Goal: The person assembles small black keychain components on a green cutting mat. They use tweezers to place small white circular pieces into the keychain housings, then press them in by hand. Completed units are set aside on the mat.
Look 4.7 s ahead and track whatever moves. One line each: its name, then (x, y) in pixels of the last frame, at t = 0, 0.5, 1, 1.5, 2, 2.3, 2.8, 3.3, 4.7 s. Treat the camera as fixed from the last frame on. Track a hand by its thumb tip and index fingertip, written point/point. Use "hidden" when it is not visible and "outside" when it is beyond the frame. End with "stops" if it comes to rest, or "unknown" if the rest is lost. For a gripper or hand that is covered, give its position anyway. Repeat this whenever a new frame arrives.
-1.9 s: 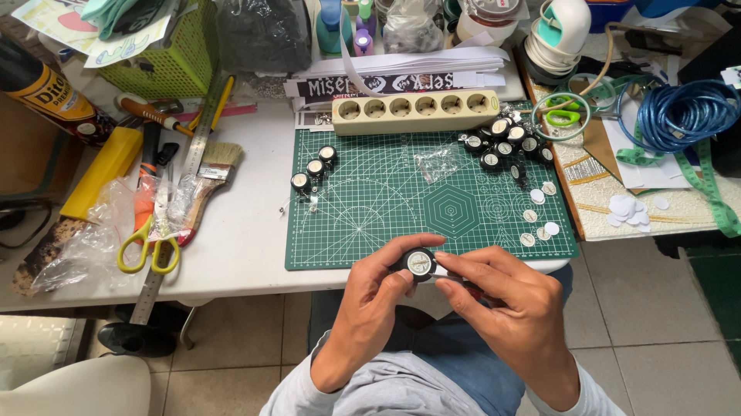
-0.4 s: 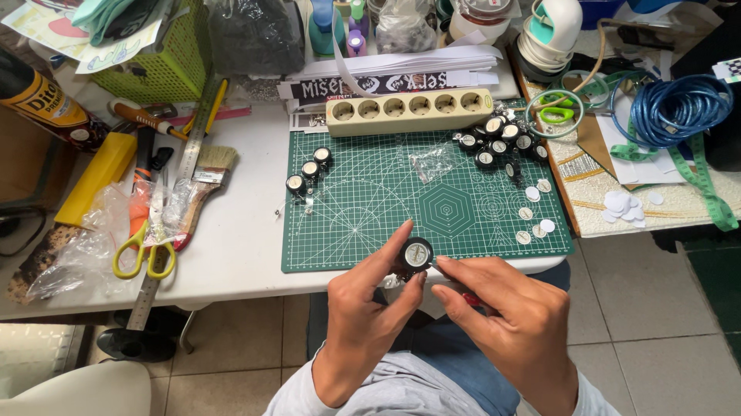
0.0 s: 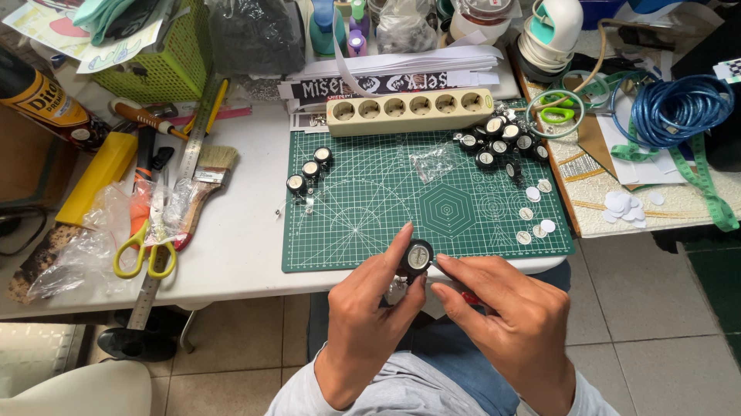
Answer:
black round keychain reel: (417, 257) (417, 258) (418, 258) (415, 256) (407, 243) (407, 243) (419, 265) (456, 302) hidden
red and metal tweezers-like snips: (465, 295) (466, 295) (464, 294) (474, 274) (454, 276) (456, 276) (460, 278) (456, 271) (492, 286)
small white round sticker: (418, 257) (418, 258) (419, 259) (415, 256) (406, 242) (407, 243) (419, 265) hidden hidden
left hand: (425, 276)/(407, 224) (423, 277)/(406, 225) (423, 276)/(407, 226) (425, 276)/(418, 226) (393, 254)/(404, 220) (391, 252)/(392, 219) (408, 274)/(414, 244) (455, 319)/(463, 288) (453, 304)/(464, 296)
right hand: (438, 287)/(446, 255) (438, 285)/(446, 256) (437, 284)/(445, 255) (448, 280)/(459, 244) (430, 283)/(435, 241) (437, 281)/(442, 253) (470, 259)/(462, 254) (469, 258)/(468, 246) (512, 277)/(490, 277)

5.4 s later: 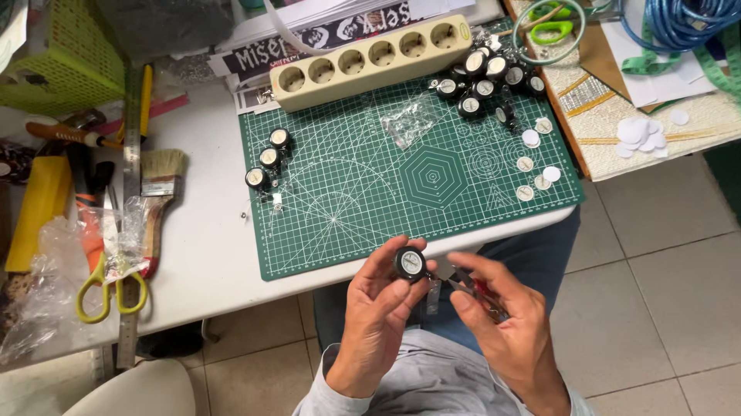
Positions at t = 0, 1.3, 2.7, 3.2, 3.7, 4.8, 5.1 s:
black round keychain reel: (410, 263) (407, 281) (413, 289) stops
red and metal tweezers-like snips: (477, 292) (460, 309) stops
small white round sticker: (411, 262) (410, 281) (416, 289) stops
left hand: (405, 282)/(403, 237) (401, 299)/(399, 257) (411, 311)/(403, 264) stops
right hand: (455, 296)/(455, 262) (432, 308)/(432, 268) (436, 318)/(435, 280) stops

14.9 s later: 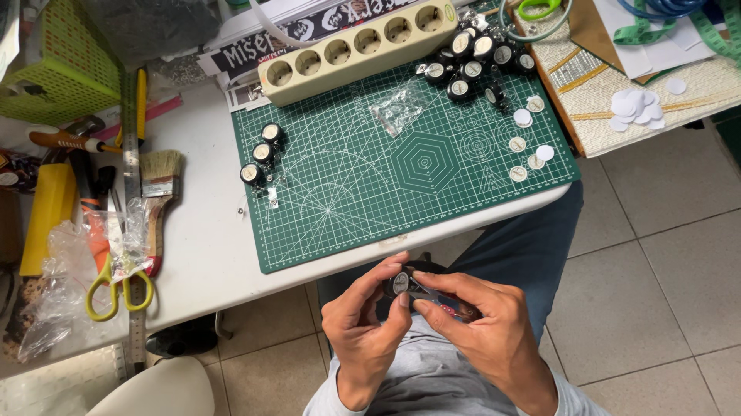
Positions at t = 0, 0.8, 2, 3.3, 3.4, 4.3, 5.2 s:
red and metal tweezers-like snips: (443, 303) (644, 95) (640, 67) stops
left hand: (404, 294)/(392, 263) (399, 284)/(397, 253) (397, 291)/(399, 252) (407, 308)/(400, 255) (408, 309)/(400, 256) (409, 310)/(407, 260) (408, 315)/(410, 262)
right hand: (419, 309)/(420, 273) (629, 105)/(648, 83) (404, 305)/(399, 287) (411, 302)/(413, 288) (411, 302)/(413, 288) (418, 301)/(420, 287) (423, 296)/(431, 283)

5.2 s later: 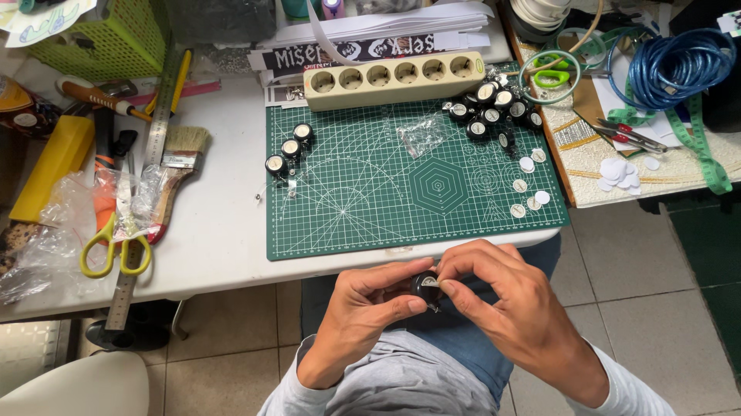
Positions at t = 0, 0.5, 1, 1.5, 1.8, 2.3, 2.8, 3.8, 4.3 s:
black round keychain reel: (426, 285) (428, 287) (429, 285) (428, 283) (418, 282) (392, 284) (393, 288) (371, 269) (373, 270)
small white round sticker: (430, 282) (434, 283) (436, 279) (438, 276) (444, 274) (448, 298) (449, 302) (414, 242) (416, 243)
left hand: (423, 308)/(428, 263) (423, 308)/(428, 264) (422, 301)/(429, 260) (424, 297)/(431, 256) (409, 283)/(428, 259) (423, 282)/(431, 281) (437, 296)/(436, 296) (401, 247)/(402, 254) (404, 248)/(404, 253)
right hand: (445, 287)/(450, 279) (449, 282)/(447, 276) (452, 277)/(448, 276) (453, 274)/(448, 277) (457, 272)/(450, 273) (466, 299)/(462, 299) (466, 300)/(461, 303) (432, 257)/(450, 224) (429, 247)/(447, 211)

